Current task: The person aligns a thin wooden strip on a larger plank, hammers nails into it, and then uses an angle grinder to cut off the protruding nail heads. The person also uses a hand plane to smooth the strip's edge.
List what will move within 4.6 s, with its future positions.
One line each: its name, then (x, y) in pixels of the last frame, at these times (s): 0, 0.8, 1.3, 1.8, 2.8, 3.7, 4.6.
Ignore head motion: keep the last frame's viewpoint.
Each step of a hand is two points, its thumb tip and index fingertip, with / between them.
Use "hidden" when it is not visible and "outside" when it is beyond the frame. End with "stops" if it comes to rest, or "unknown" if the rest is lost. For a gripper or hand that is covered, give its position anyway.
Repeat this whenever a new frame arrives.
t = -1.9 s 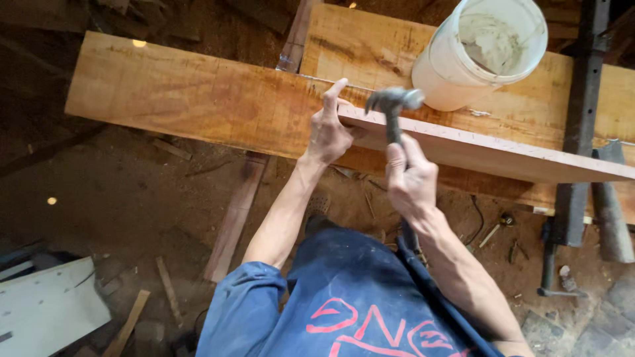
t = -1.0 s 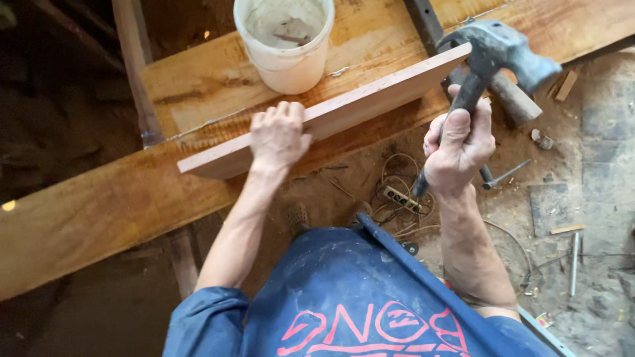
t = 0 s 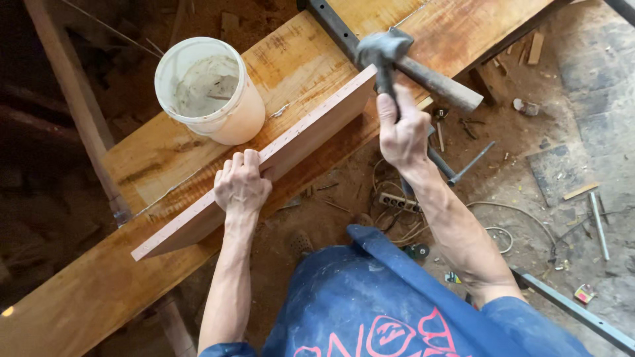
short reddish wooden board: (266, 164) (257, 191) (266, 208) (329, 162) stops
claw hammer: (389, 94) (392, 100) (385, 136) (373, 121) (349, 93) stops
wooden marking gauge: hidden hidden hidden hidden hidden (425, 223) (342, 201)
left hand: (254, 173)/(254, 161) (265, 224)/(266, 211) (275, 249)/(270, 233) (317, 291)/(303, 297) (397, 247)/(396, 236) (389, 237)/(388, 229) (322, 188)/(320, 189)
right hand: (380, 97)/(383, 90) (392, 118)/(392, 95) (363, 154)/(361, 143) (401, 309)/(402, 321) (385, 242)/(385, 241) (423, 228)/(424, 228) (374, 230)/(397, 201)

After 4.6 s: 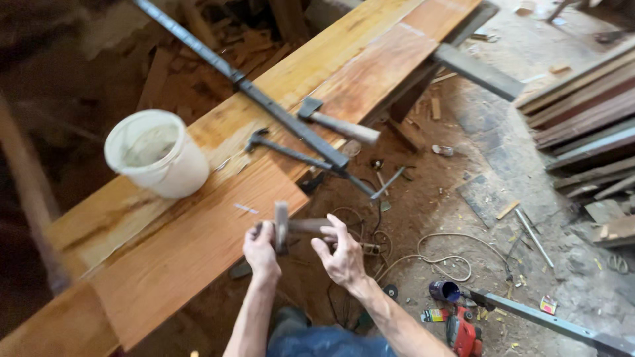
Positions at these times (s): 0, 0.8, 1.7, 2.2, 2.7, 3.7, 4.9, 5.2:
short reddish wooden board: (193, 253) (185, 284) (137, 289) (148, 287) (158, 284) (58, 307) (169, 269) (181, 252)
wooden marking gauge: (286, 227) (198, 248) (161, 257) (125, 262) (215, 244) outside (295, 135) (294, 143)
left hand: (269, 221)/(267, 224) (203, 304)/(207, 309) (55, 297)/(23, 334) unknown
right hand: (315, 244)/(330, 217) (207, 263)/(185, 236) (172, 266)/(154, 261) (139, 274)/(124, 260) (221, 256)/(199, 243) outside (297, 150)/(293, 126) (298, 156)/(297, 136)

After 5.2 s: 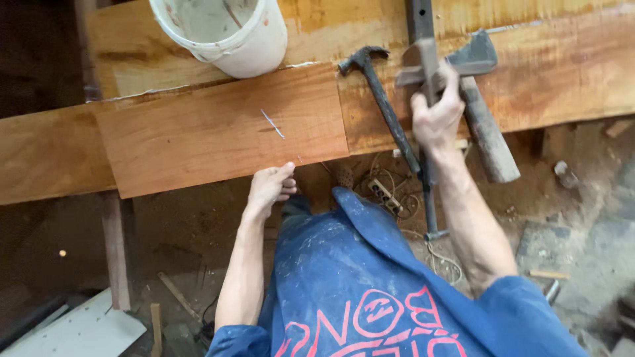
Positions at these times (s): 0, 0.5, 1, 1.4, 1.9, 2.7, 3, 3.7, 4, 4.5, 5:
short reddish wooden board: (223, 131) (185, 147) stops
wooden marking gauge: (429, 69) (318, 106) (321, 115) (362, 101) hidden hidden hidden hidden hidden hidden hidden
white plastic bucket: (223, 32) (223, 32) (206, 13) (160, 21) (174, 80) stops
left hand: (290, 165)/(291, 177) (241, 124)/(247, 130) (142, 29)/(150, 39) (74, 18)/(83, 19) (117, 141)/(122, 155) (245, 247)/(228, 246) (274, 236)/(261, 230) (346, 248)/(339, 246) (377, 260)/(374, 254) (393, 251)/(388, 248) (382, 252)/(378, 249)
right hand: (419, 94)/(441, 60) (309, 125)/(322, 100) (291, 132)/(312, 116) (321, 114)/(349, 104) unknown

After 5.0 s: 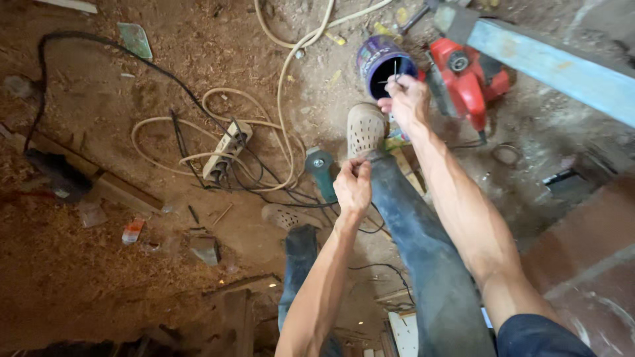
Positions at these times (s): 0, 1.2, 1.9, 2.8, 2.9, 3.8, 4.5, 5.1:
metal nail: (396, 69) outside hidden hidden hidden hidden outside outside
left hand: (365, 162)/(363, 161) outside outside outside outside outside outside outside
right hand: (391, 79)/(388, 83) outside outside outside outside outside outside outside

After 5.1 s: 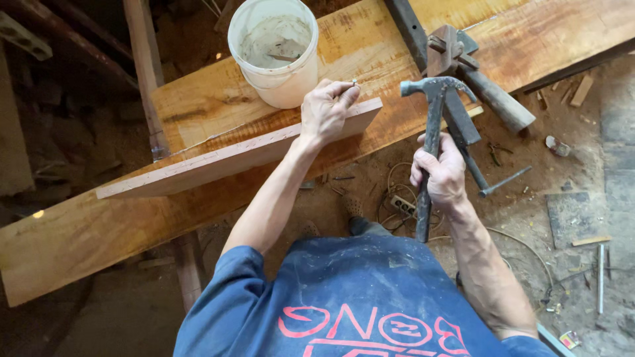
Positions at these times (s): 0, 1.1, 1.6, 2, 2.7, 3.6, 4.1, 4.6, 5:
short reddish wooden board: (246, 154) (237, 143) (237, 141) (231, 141) (232, 146) (232, 146) (227, 148) (230, 151) (230, 154)
claw hammer: (432, 144) (400, 123) (418, 118) (430, 87) (407, 124) (482, 71) (551, 130) (542, 163) (467, 97)
metal nail: (354, 84) (350, 93) (349, 100) (348, 99) (353, 97) (359, 105) (354, 107) (355, 109) (355, 117)
left hand: (357, 91)/(354, 85) (357, 93)/(355, 89) (358, 96)/(355, 92) (357, 95)/(356, 93) (360, 99)/(356, 99) (357, 109)/(359, 89) (360, 104)/(356, 107) (361, 105)/(358, 107) (364, 118)/(362, 107)
right hand: (419, 152)/(422, 140) (396, 118)/(400, 85) (406, 118)/(410, 90) (420, 92)/(431, 57) (403, 118)/(407, 86) (472, 94)/(481, 80) (436, 114)/(435, 101) (458, 119)/(464, 90) (457, 103)/(471, 72)

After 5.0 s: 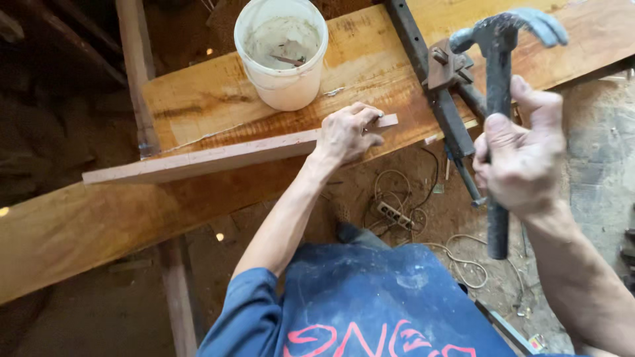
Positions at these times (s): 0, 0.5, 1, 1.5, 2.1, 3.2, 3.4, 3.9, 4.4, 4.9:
short reddish wooden board: (241, 153) (240, 144) (239, 138) (239, 134) (244, 141) (246, 141) (246, 139) (244, 140) (239, 131) (245, 134)
claw hammer: (499, 114) (461, 124) (548, 103) (471, 105) (589, 115) (440, 119) (458, 44) (460, 65) (431, 65) (449, 140)
metal nail: (371, 123) (376, 111) (379, 106) (380, 100) (381, 106) stops
left hand: (380, 124)/(379, 113) (372, 115)/(376, 110) (371, 113)/(378, 108) (372, 108)/(377, 104) (350, 119)/(348, 112) stops
right hand: (490, 120)/(508, 89) (454, 133)/(463, 101) (499, 115)/(487, 118) (449, 136)/(448, 123) (543, 101)/(524, 104) (447, 128)/(446, 93) (471, 70)/(466, 44) (477, 75)/(461, 73) (463, 70)/(454, 77) (444, 152)/(449, 119)

